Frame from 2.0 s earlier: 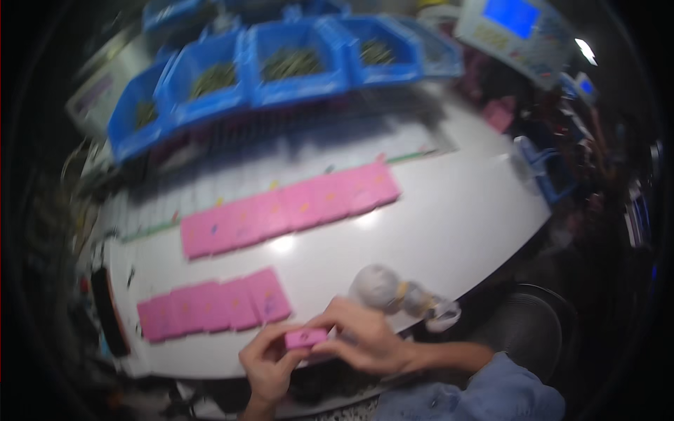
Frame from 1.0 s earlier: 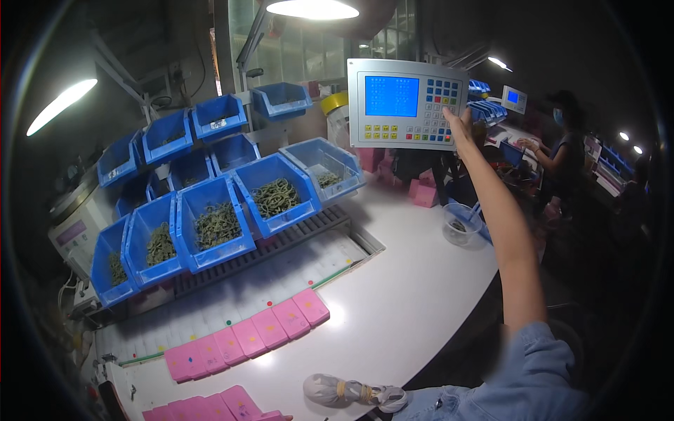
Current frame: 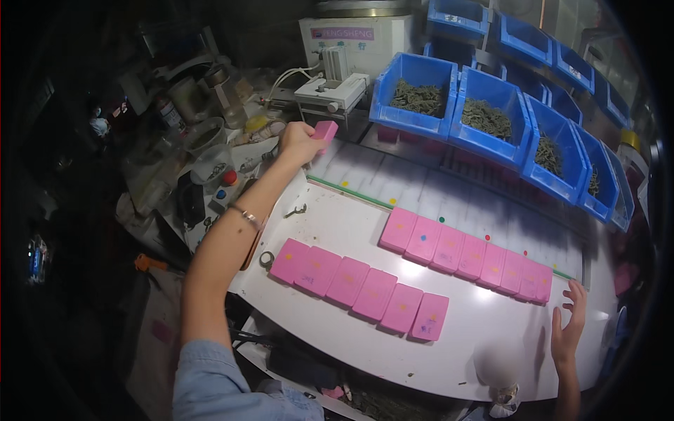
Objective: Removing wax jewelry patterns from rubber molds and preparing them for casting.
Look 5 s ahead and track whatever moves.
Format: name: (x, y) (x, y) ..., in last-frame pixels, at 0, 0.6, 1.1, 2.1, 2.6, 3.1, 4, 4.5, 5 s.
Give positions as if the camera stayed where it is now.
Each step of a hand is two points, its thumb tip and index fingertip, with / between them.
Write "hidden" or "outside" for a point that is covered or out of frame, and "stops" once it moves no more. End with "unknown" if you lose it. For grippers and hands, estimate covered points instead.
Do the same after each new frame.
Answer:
pink rubber mold: (324, 135) (343, 146) hidden hidden hidden hidden hidden hidden hidden
pink rubber mold: (430, 317) (433, 312) (447, 355) (434, 358) (431, 357) (431, 356) (423, 353) stops
left hand: (328, 142)/(319, 137) (410, 197)/(399, 184) (437, 372)/(460, 336) (426, 373)/(448, 340) (427, 371)/(445, 339) (418, 372)/(436, 335) (411, 363)/(425, 330) (410, 361)/(424, 327) (416, 364)/(430, 329)
right hand: (559, 314)/(572, 283) (437, 337)/(447, 291) (447, 381)/(477, 360) (434, 378)/(436, 365) (433, 369)/(444, 356) (425, 386)/(429, 380) (428, 370)/(445, 345) (430, 368)/(444, 350) (430, 368)/(442, 360)

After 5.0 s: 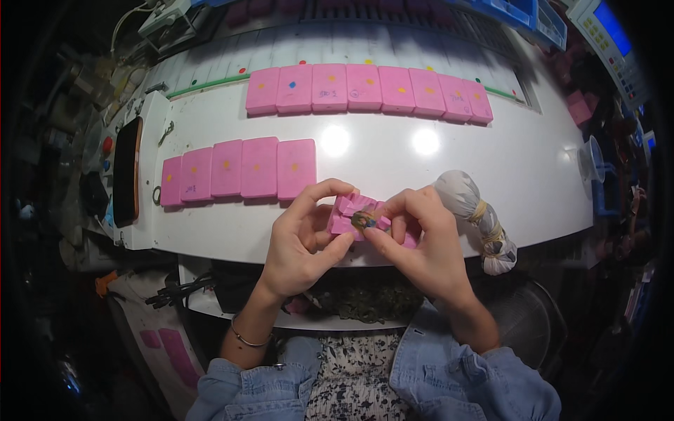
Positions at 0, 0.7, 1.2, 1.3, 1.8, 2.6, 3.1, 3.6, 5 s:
pink rubber mold: (354, 218) (390, 215) (392, 198) (392, 198) (392, 198) (392, 198) (392, 198) (392, 198) (395, 210)
green wax ring pattern: (361, 221) (413, 191) (426, 218) (435, 220) (445, 230) (476, 140) hidden hidden hidden
blue and pink mold insert: (373, 221) (434, 185) (433, 222) (427, 228) (453, 255) (339, 204) (333, 186) (440, 148) (417, 197)
left hand: (352, 236)/(347, 185) (384, 241)/(391, 181) (414, 239)/(415, 207) (420, 241)/(425, 210) (431, 268)/(453, 250) (361, 203)/(358, 188) (346, 194)/(340, 157) (401, 201)/(386, 137) (387, 192)/(395, 176)
right hand: (374, 236)/(382, 219) (428, 193)/(424, 180) (433, 221)/(444, 193) (436, 229)/(448, 206) (452, 226)/(448, 214) (490, 132)/(485, 129) outside (449, 159)/(442, 142) (430, 218)/(430, 200)

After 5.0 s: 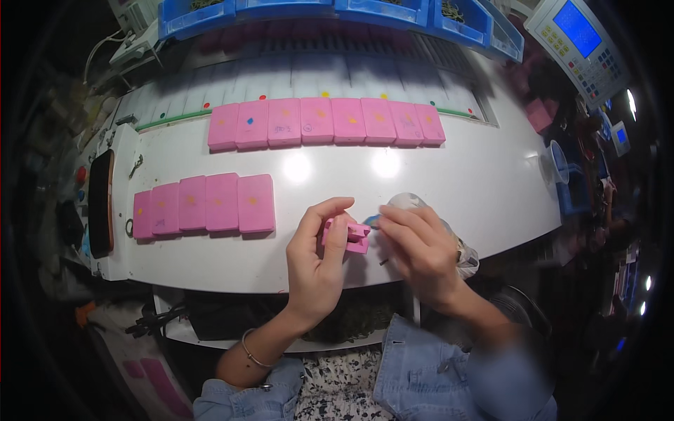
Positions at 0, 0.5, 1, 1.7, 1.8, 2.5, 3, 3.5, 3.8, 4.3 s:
pink rubber mold: (350, 236) (349, 239) (347, 233) (344, 250) (341, 249) (354, 232) (361, 232) (355, 230) (351, 230) (352, 236)
tied cloth powder pouch: (437, 227) (437, 227) (405, 214) (358, 222) (359, 219) (435, 212) stops
blue and pink mold insert: (373, 221) (372, 238) (372, 238) (372, 238) (372, 238) (372, 238) (393, 239) (367, 238) (360, 241) (353, 243)
left hand: (342, 219)/(349, 203) (350, 261)/(337, 219) (360, 268)/(316, 182) (366, 270)/(324, 190) (362, 268)/(319, 189) (353, 266)/(313, 187) (358, 265)/(312, 182) (362, 267)/(313, 182) (365, 267)/(315, 183) (368, 271)/(323, 199)
right hand: (387, 239)/(385, 223) (356, 196)/(354, 190) (431, 243)/(415, 190) (391, 253)/(359, 214) (397, 252)/(364, 204) (423, 233)/(414, 200) (397, 242)/(399, 230) (383, 243)/(382, 232) (377, 248)/(375, 238) (380, 253)/(370, 244)

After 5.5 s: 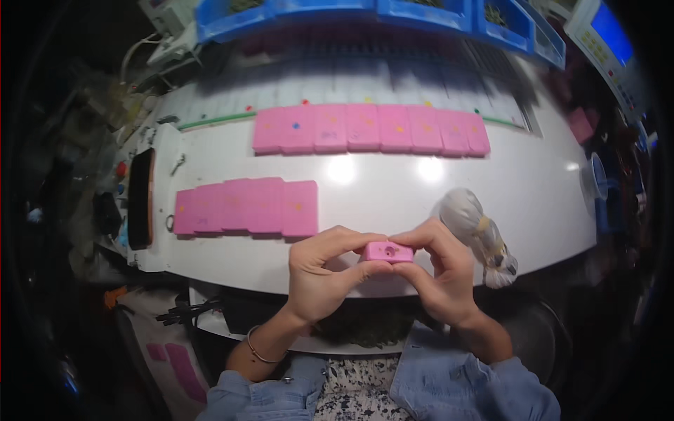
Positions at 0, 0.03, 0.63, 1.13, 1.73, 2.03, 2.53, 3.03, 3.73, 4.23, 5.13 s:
pink rubber mold: (388, 253) (381, 252) (179, 101) (181, 85) (178, 89) hidden hidden hidden hidden hidden hidden
pink rubber mold: (300, 208) (300, 208) (303, 210) (304, 217) (370, 210) (364, 239) (375, 285) (382, 274) (374, 274) (375, 265) (379, 273)
green wax ring pattern with stem: hidden hidden hidden hidden hidden (360, 227) (382, 262) (404, 265) (394, 257) (389, 259) (390, 269)
left hand: (381, 267)/(378, 235) (378, 266)/(375, 233) (209, 111)/(218, 110) (195, 87)/(182, 97) (365, 208)/(382, 218) (339, 203)/(381, 216) (357, 229)/(397, 221) (397, 250)/(410, 241) (356, 226)/(391, 236) (354, 224)/(380, 219) (355, 224)/(383, 225)
right hand: (392, 267)/(394, 243) (389, 267)/(390, 244) (313, 250)/(307, 185) (315, 246)/(303, 182) (356, 264)/(384, 189) (380, 287)/(400, 235) (398, 228)/(389, 216) (425, 211)/(391, 216) (393, 258)/(397, 256) (398, 257)/(402, 252) (394, 270)/(401, 263)

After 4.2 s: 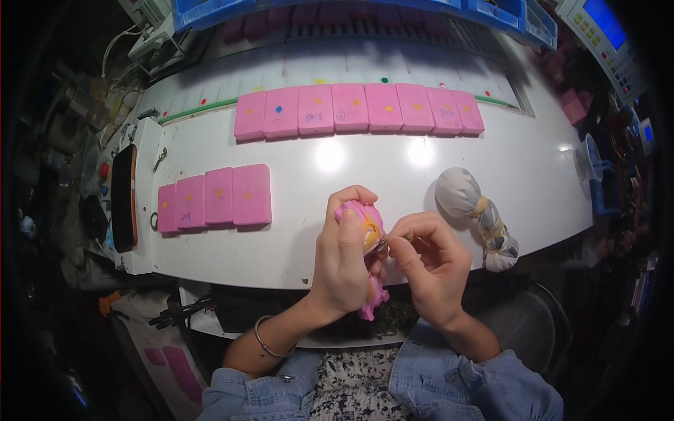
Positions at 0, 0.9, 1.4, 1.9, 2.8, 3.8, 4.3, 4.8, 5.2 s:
pink rubber mold: (369, 250) (373, 260) (364, 286) (370, 289) (376, 306) (375, 295) (377, 306) (374, 301) (369, 300)
green wax ring pattern with stem: (383, 244) (385, 255) (411, 251) (384, 258) (387, 281) (386, 261) (383, 286) (392, 280) (403, 288)
left hand: (343, 207)/(371, 201) (345, 207)/(375, 207) (387, 247)/(398, 231) (393, 269)/(391, 250) (394, 291)/(398, 278) (394, 275)/(393, 268) (401, 299)/(405, 277) (399, 283)/(402, 265) (397, 285)/(405, 264)
right hand: (393, 241)/(397, 235) (390, 255)/(397, 247) (430, 255)/(429, 239) (414, 266)/(421, 247) (412, 291)/(412, 287) (414, 279)/(414, 271) (426, 298)/(431, 294) (414, 281)/(406, 271) (414, 276)/(401, 273)

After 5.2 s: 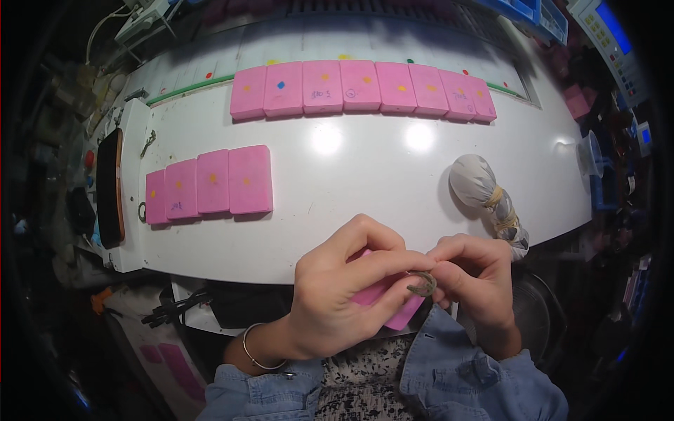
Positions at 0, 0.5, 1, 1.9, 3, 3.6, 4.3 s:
pink rubber mold: (388, 297) (379, 294) (377, 287) (398, 254) (369, 199) hidden hidden
green wax ring pattern with stem: (423, 283) (427, 269) (424, 256) (424, 233) hidden hidden hidden
left hand: (417, 280)/(428, 257) (394, 255)/(407, 234) (393, 245)/(400, 244) (396, 218)/(401, 229) (322, 158)/(364, 167) (330, 166)/(365, 185) (343, 180)/(364, 190)
right hand: (434, 270)/(420, 266) (451, 266)/(454, 248) (451, 256)/(460, 237) (460, 234)/(453, 219) outside outside outside

